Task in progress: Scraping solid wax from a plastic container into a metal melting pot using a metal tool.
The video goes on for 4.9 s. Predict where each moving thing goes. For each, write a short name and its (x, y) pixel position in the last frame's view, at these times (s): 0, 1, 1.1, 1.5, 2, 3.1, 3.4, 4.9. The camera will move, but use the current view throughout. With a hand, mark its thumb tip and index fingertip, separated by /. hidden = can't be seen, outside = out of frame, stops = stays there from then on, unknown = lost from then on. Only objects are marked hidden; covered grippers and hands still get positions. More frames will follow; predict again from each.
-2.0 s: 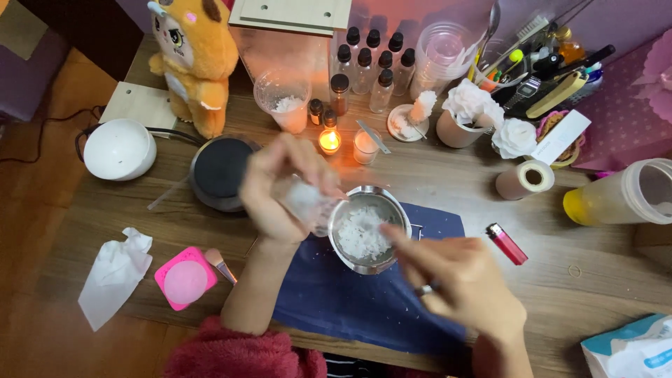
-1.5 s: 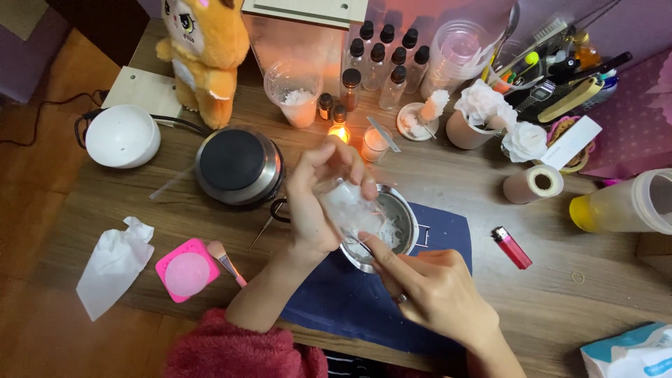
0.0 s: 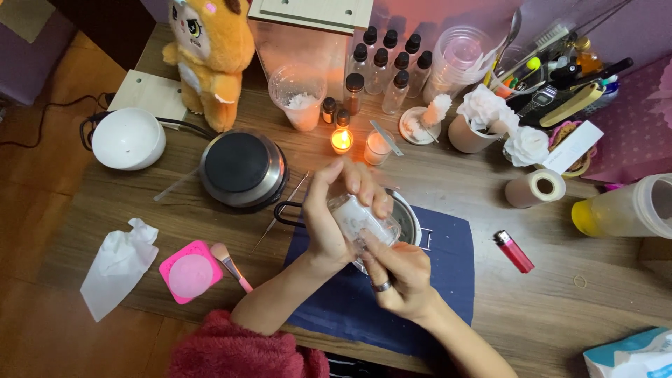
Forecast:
small clear wax container: (362, 224) (350, 212) (367, 222) (384, 224) (384, 224) (336, 211) (325, 205) (347, 223)
thin metal scraping tool: (362, 252) (394, 222) (409, 215) (429, 215) (463, 223) (356, 259) (366, 250) (353, 260)
left hand: (340, 162)/(351, 193) (341, 166)/(358, 182) (386, 197)/(399, 186) (422, 207)/(428, 206) (400, 231)/(402, 223) (313, 148)/(321, 170) (300, 145)/(310, 165) (327, 163)/(352, 201)
right hand: (370, 257)/(362, 236) (405, 242)/(396, 226) (420, 234)/(411, 216) (444, 225)/(432, 208) (465, 233)/(464, 215) (377, 271)/(362, 252) (378, 264)/(365, 248) (358, 272)/(341, 268)

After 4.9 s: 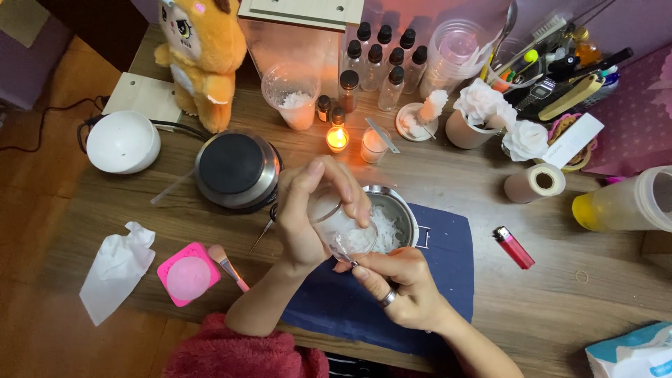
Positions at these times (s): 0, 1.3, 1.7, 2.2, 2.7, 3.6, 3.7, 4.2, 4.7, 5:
small clear wax container: (341, 225) (349, 248) (348, 237) (360, 217) (372, 226) (347, 197) (339, 192) (343, 181) (332, 213) (331, 212)
thin metal scraping tool: (351, 261) (384, 291) (381, 281) (425, 224) (416, 230) (430, 247) (414, 246) (385, 222) (355, 256) (354, 254)
left hand: (320, 164)/(346, 203) (344, 183)/(347, 225) (324, 169)/(328, 202) (378, 204)/(393, 184) (408, 208)/(420, 214) (331, 149)/(358, 137) (320, 149)/(347, 138) (328, 141)/(330, 121) (298, 166)/(315, 170) (303, 165)/(318, 176)
right hand: (355, 273)/(339, 269) (362, 271)/(354, 294) (358, 267)/(359, 289) (419, 228)/(418, 250) (415, 233)/(413, 254) (438, 261)/(418, 251) (426, 262)/(410, 251) (401, 248)/(385, 220) (368, 266)/(352, 249) (372, 264)/(356, 242)

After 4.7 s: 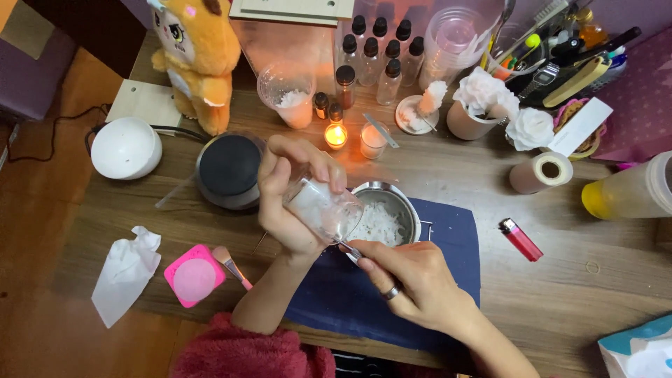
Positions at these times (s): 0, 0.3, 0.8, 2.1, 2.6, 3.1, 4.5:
small clear wax container: (324, 210) (323, 209) (331, 225) (328, 218) (341, 234) (322, 203) (341, 230)
thin metal scraping tool: (353, 252) (351, 250) (352, 259) (351, 257) (353, 267) (348, 246) (355, 261)
left hand: (288, 164)/(305, 167) (293, 163)/(308, 174) (299, 179)/(318, 201) (286, 170)/(312, 196) (298, 183)/(329, 213) (290, 149)/(307, 172) (307, 171)/(342, 210)
right hand: (366, 262)/(349, 246) (370, 260)/(352, 238) (368, 277)/(356, 250) (367, 272)/(352, 245) (373, 273)/(357, 251) (380, 260)/(359, 239) (369, 274)/(358, 252)

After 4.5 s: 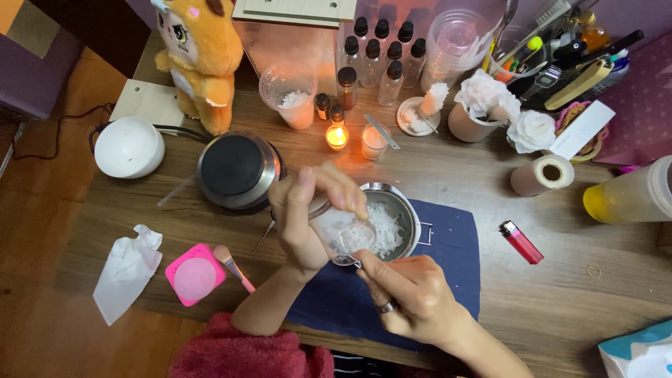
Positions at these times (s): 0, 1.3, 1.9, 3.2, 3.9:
small clear wax container: (341, 230) (344, 233) (357, 218) (357, 217) (341, 212)
thin metal scraping tool: (355, 261) (363, 254) (425, 220) (423, 225) (420, 226)
left hand: (308, 171)/(342, 210) (323, 165)/(331, 202) (375, 202)/(392, 178) (408, 204)/(419, 208) (387, 203)/(399, 209)
right hand: (369, 275)/(358, 252) (362, 255)/(356, 260) (426, 229)/(417, 214) (434, 229)/(420, 216) (425, 242)/(404, 226)

